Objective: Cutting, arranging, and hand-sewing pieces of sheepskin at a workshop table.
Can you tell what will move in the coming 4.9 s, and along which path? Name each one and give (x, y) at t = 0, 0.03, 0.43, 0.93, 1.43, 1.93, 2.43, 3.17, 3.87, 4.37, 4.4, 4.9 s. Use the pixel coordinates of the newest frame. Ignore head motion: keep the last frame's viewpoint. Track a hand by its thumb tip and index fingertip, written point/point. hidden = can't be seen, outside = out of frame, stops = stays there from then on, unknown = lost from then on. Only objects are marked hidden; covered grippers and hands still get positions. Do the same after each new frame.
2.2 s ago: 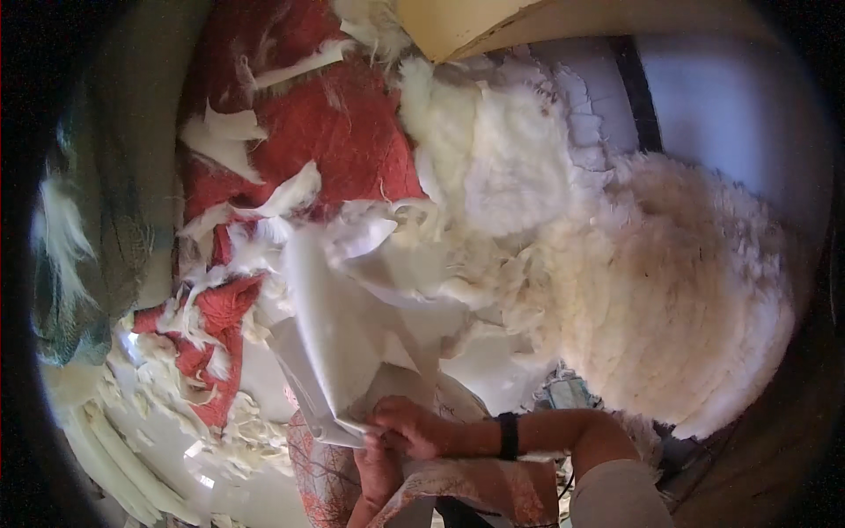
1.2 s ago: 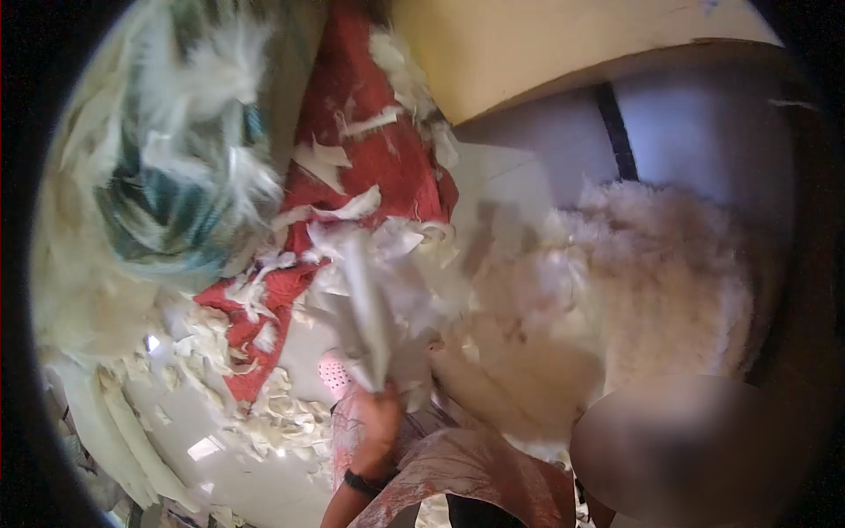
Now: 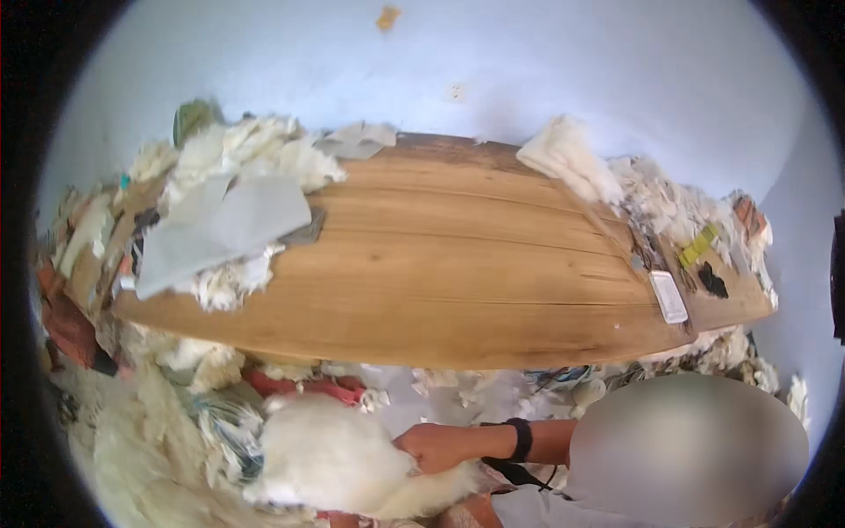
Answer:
large cream sheepskin: (337, 455) (331, 458) (451, 251) (490, 258) (518, 247) (498, 264) (472, 252) (473, 256) (472, 275) (514, 269) (516, 267) (585, 239)
left hand: (315, 436)/(331, 430) (302, 419)/(318, 412) (280, 318)/(269, 278) (418, 355)/(395, 346) (467, 361)/(461, 361) (400, 243)/(387, 220) (337, 281)/(327, 252) (361, 254)/(338, 237) (361, 314)/(342, 294) (365, 369)/(362, 375) (370, 364)/(368, 370) (343, 139)/(369, 139)
right hand: (414, 473)/(397, 459) (409, 473)/(390, 457) (524, 304)/(507, 265) (484, 297)/(489, 263) (593, 243)/(594, 242) (548, 288)/(573, 279) (530, 236)/(540, 228) (500, 292)/(495, 286) (614, 283)/(614, 285) (616, 297)/(606, 285) (615, 301)/(608, 286) (672, 227)/(659, 209)

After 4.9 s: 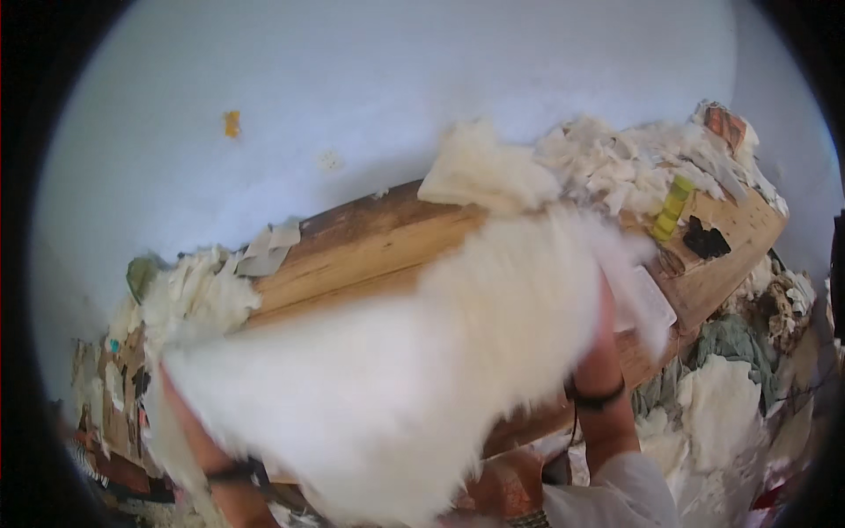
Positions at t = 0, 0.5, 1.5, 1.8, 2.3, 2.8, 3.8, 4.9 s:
large cream sheepskin: (409, 370) (388, 314) (399, 307) stops
left hand: (174, 361)/(196, 338) (321, 366)/(305, 355) (286, 384)/(285, 377) (338, 381)/(339, 364) (343, 403)/(337, 383) (386, 422)/(372, 401) (366, 448)/(346, 433) (363, 460)/(347, 450)
right hand: (579, 271)/(558, 240) (473, 347)/(470, 327) (571, 439)/(577, 430) (542, 527)/(548, 524) outside (628, 507)/(631, 504) (497, 81)/(503, 80) (515, 180)/(524, 171)

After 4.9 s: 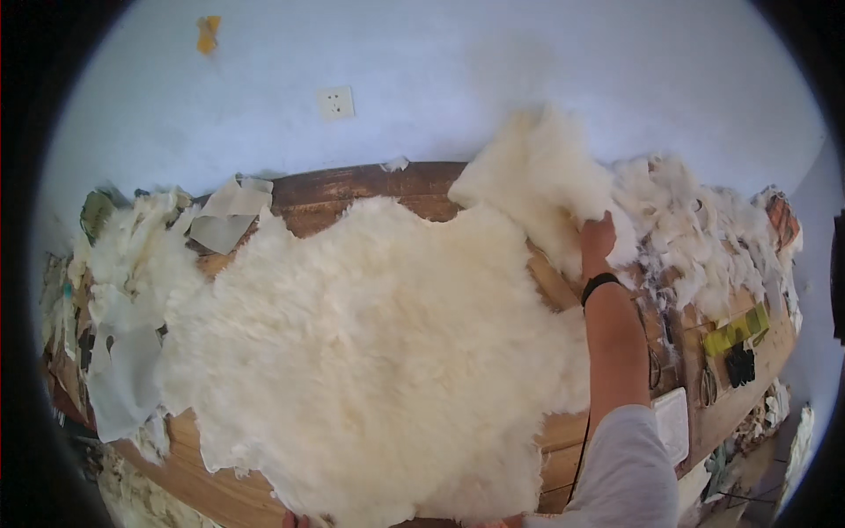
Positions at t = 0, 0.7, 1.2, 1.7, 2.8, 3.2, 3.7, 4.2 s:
small cream fur piece: (544, 178) (344, 319) (375, 416) (509, 184) (536, 182) (564, 189) stops
left hand: outside/(303, 518) (324, 525)/(309, 513) (323, 521)/(308, 510) (321, 524)/(306, 512) (322, 527)/(307, 514) (314, 524)/(302, 511) (307, 521)/(294, 508) outside/(353, 523)
right hand: (588, 220)/(601, 212) (460, 358)/(436, 359) (410, 393)/(414, 388) (565, 270)/(571, 244) (621, 207)/(616, 202) (673, 277)/(663, 272) (648, 360)/(649, 354) (653, 350)/(656, 336)

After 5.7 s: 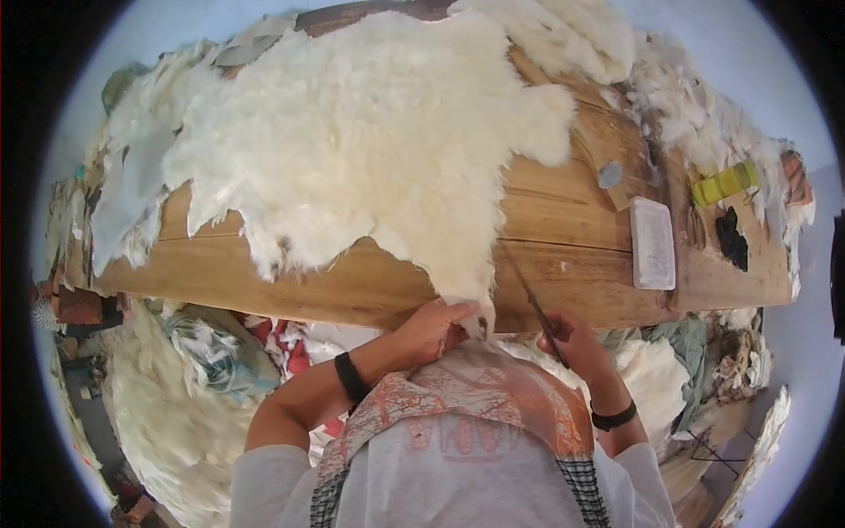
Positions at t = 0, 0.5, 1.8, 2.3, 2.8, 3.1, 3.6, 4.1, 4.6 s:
large cream sheepskin: (370, 145) (374, 146) (341, 156) (317, 165) (299, 166) (314, 162) (297, 165) (272, 167) (248, 177)
large black scissors: (539, 310) (522, 310) (475, 292) (460, 258) (421, 240) (416, 239) (394, 224) (359, 230) (316, 257)
narrow sheepskin strip: hidden hidden (467, 313) (457, 290) (457, 288) hidden hidden hidden hidden
long sheepskin strip: hidden hidden hidden hidden hidden hidden hidden (333, 267) (318, 279)
left hand: (473, 302)/(482, 302) (489, 306)/(493, 316) (484, 362)/(486, 348) (483, 374)/(491, 359) (487, 378)/(487, 364) (407, 275)/(428, 283) (357, 260)/(373, 260) (353, 268)/(370, 270) (331, 291)/(352, 290)
right hand: (539, 340)/(542, 323) (533, 341)/(531, 324) (477, 286)/(495, 318) (455, 260)/(482, 276) (409, 250)/(441, 249) (411, 253)/(441, 246) (406, 243)/(420, 221) (374, 241)/(378, 212) (309, 261)/(343, 288)

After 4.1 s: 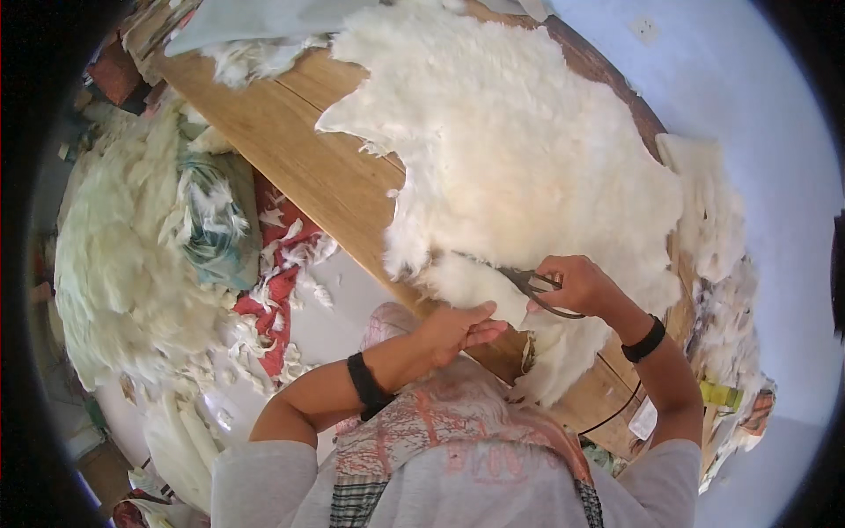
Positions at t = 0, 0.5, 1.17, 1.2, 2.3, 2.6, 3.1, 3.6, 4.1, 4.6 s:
large cream sheepskin: (508, 165) (507, 165) (492, 155) (489, 154) (452, 118) stops
large black scissors: (522, 280) (492, 286) (474, 272) (472, 269) (473, 151) (441, 149) (414, 154) (357, 168) (357, 130) (381, 111)
long sheepskin strip: (465, 284) (452, 289) (434, 276) (433, 276) (381, 274) (370, 282) (332, 284) (325, 289) (324, 279) (303, 286)
left hand: (492, 305)/(494, 311) (471, 318)/(474, 320) (443, 340)/(450, 343) (442, 341)/(449, 344) (396, 378)/(401, 353) (384, 389)/(389, 376) (357, 416)/(357, 385) (350, 428)/(351, 391) (347, 436)/(350, 399) (318, 442)/(317, 411)
right hand: (534, 305)/(546, 279) (494, 292)/(489, 327) (473, 261)/(468, 301) (474, 259)/(470, 300) (488, 169)/(499, 148) (455, 169)/(466, 141) (419, 176)/(439, 150) (351, 129)/(346, 173) (357, 102)/(359, 146) (365, 92)/(386, 125)

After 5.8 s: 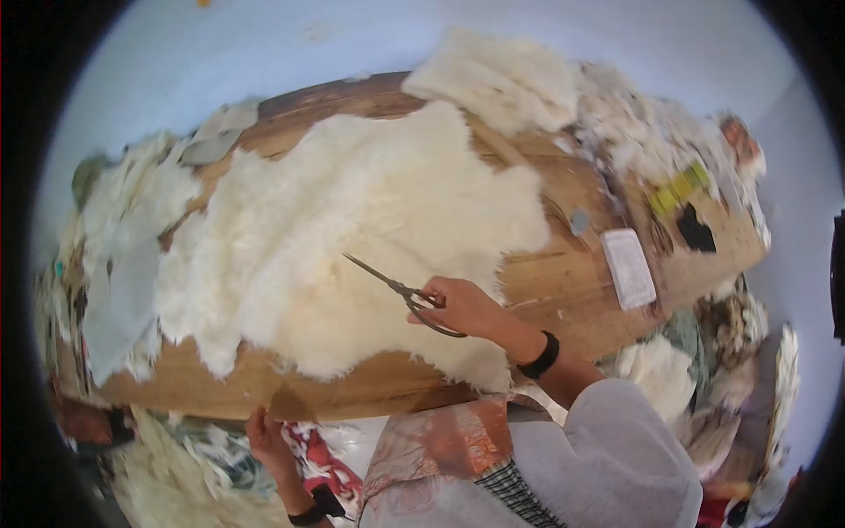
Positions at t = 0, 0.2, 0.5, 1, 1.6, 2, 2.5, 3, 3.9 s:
large cream sheepskin: (350, 244) (350, 244) (350, 244) (340, 249) (347, 265) (316, 284) (357, 253) (398, 270) (408, 148)
large black scissors: (407, 293) (515, 265) (598, 186) hidden hidden hidden hidden (599, 193) hidden
left hand: (265, 417)/(256, 406) (281, 373)/(276, 363) (278, 366)/(275, 356) (302, 362)/(297, 358) (261, 372)/(260, 368) (225, 371)/(217, 373) (409, 335)/(404, 292) (283, 275)/(290, 270) (264, 75)/(265, 92)
right hand: (414, 319)/(431, 303) (510, 294)/(517, 279) (590, 208)/(597, 201) (505, 232)/(505, 219) (518, 180)/(519, 162) (385, 277)/(384, 277) (417, 250)/(400, 240) (502, 261)/(485, 253) (540, 184)/(545, 164)

